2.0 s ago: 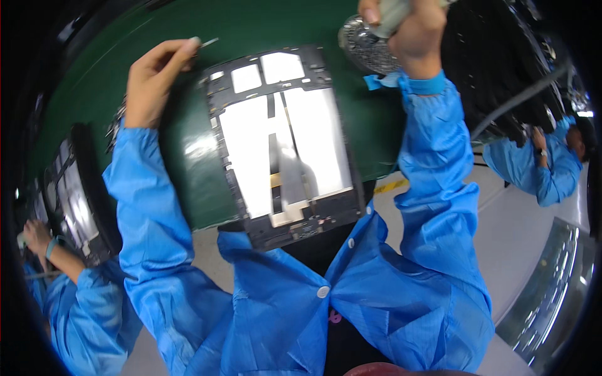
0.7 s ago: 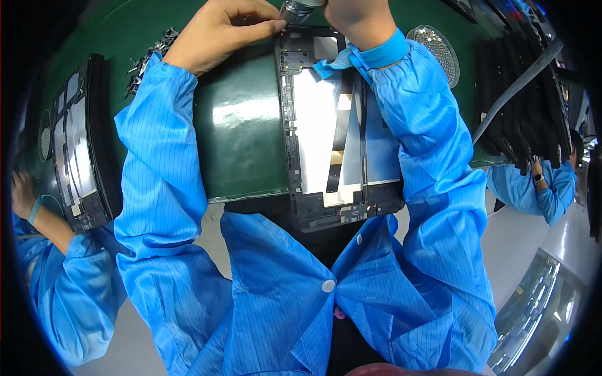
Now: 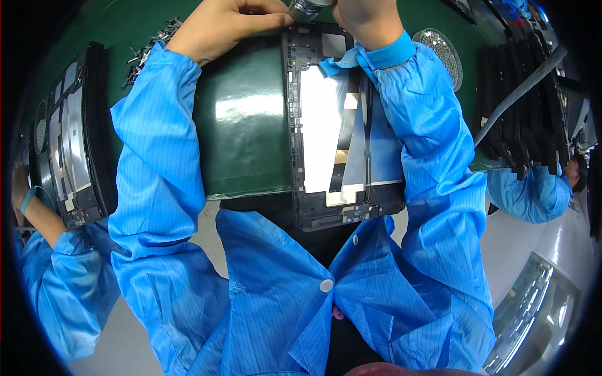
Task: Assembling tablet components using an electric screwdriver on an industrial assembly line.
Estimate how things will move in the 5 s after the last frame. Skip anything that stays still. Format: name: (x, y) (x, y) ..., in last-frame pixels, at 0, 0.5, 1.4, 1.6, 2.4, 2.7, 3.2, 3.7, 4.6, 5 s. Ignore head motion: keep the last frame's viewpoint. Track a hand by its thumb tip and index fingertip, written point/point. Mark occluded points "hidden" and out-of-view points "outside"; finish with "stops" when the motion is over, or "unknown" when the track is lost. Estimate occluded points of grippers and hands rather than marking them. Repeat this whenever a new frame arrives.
pale green electric screwdriver: (309, 7) (306, 2) outside outside outside outside (292, 2) outside (515, 24) (502, 26)
black and silver tablet frame: (342, 130) (339, 130) (334, 131) (333, 133) (340, 128) (338, 130) (334, 128) (328, 128) outside hidden
left hand: (282, 21)/(282, 22) (262, 23)/(261, 23) (273, 28)/(274, 25) (272, 30)/(272, 29) (276, 26)/(276, 22) (271, 27)/(269, 25) (254, 24)/(257, 24) (256, 11)/(259, 8) outside outside

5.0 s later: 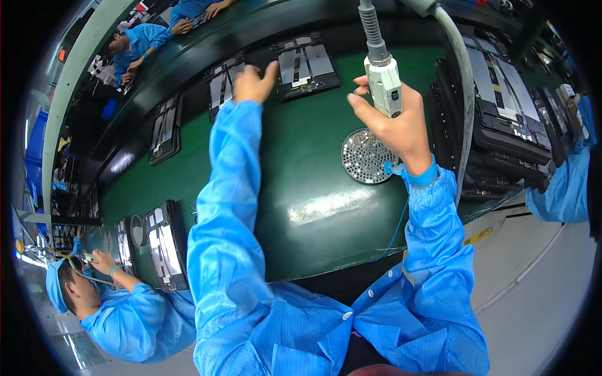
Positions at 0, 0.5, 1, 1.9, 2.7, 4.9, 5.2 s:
pale green electric screwdriver: (384, 86) (447, 107) (425, 106) (371, 145) (359, 150) (268, 191) (268, 192)
black and silver tablet frame: (227, 86) (216, 153) (216, 153) (216, 153) (216, 153) (216, 153) hidden
black and silver tablet frame: (306, 66) (301, 69) (298, 238) (311, 235) (311, 235) (333, 244) (334, 244)
small thin metal bracket: hidden hidden hidden hidden (236, 148) (287, 188) (289, 187)
left hand: (277, 66)/(255, 73) (286, 55)/(270, 53) (283, 250)/(259, 229) (221, 190)/(219, 175) (230, 157)/(231, 147) (280, 193)/(280, 183) (279, 191)/(278, 184)
right hand: (359, 98)/(360, 89) (410, 102)/(410, 80) (391, 110)/(383, 85) (354, 114)/(347, 116) (346, 114)/(340, 120) (235, 156)/(234, 156) (240, 156)/(238, 156)

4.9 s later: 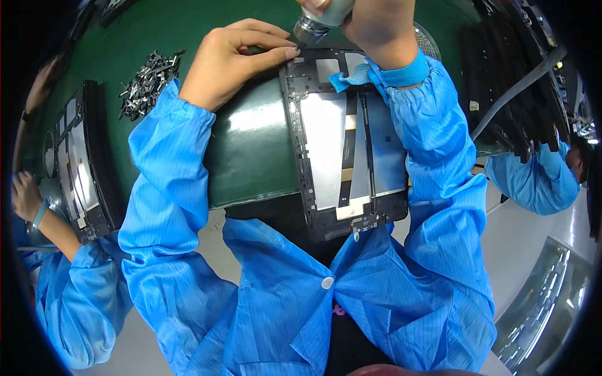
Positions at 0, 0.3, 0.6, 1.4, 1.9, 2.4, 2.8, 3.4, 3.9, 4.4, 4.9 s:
pale green electric screwdriver: (322, 14) (313, 20) (317, 23) (306, 34) (289, 49) (289, 53) (288, 53) (286, 54) (284, 48) (286, 44) (290, 35)
black and silver tablet frame: (350, 143) (349, 143) (347, 144) (342, 146) (349, 144) (351, 143) (351, 144) (349, 143) (344, 145) (342, 145) (334, 146)
left hand: (286, 53)/(286, 42) (282, 54)/(278, 46) (285, 56)/(281, 49) (270, 53)/(275, 46) (276, 52)/(279, 49) (281, 51)/(283, 47) (278, 52)/(280, 48) (273, 50)/(272, 49) (256, 52)/(257, 46) (261, 52)/(259, 47) (266, 53)/(266, 47)

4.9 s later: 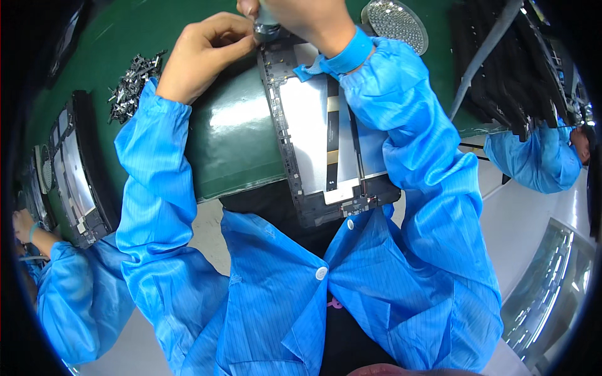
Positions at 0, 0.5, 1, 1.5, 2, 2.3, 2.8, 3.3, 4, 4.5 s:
pale green electric screwdriver: (267, 21) outside outside outside outside outside outside outside outside outside
black and silver tablet frame: (327, 132) (315, 124) (319, 117) (268, 98) outside outside outside stops
black and silver tablet frame: hidden hidden hidden hidden outside outside outside hidden (322, 105) (328, 104)
left hand: (250, 42)/(250, 37) (249, 43)/(251, 39) (346, 214)/(328, 134) (290, 173)/(272, 109) outside outside outside unknown

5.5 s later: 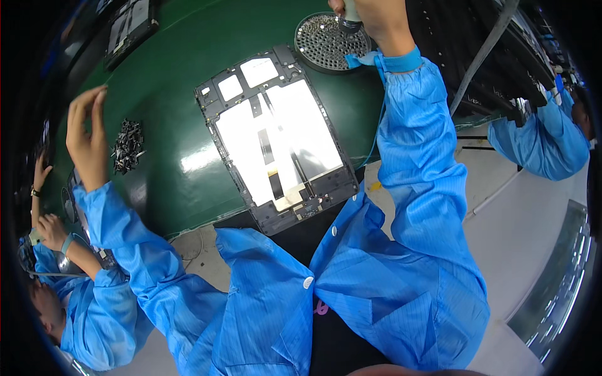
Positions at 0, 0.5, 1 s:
pale green electric screwdriver: (352, 12) (381, 7) (327, 25)
small thin metal bracket: hidden (163, 47) (177, 54)
left hand: (107, 97)/(108, 85) (165, 62)/(164, 52) (167, 68)/(169, 55)

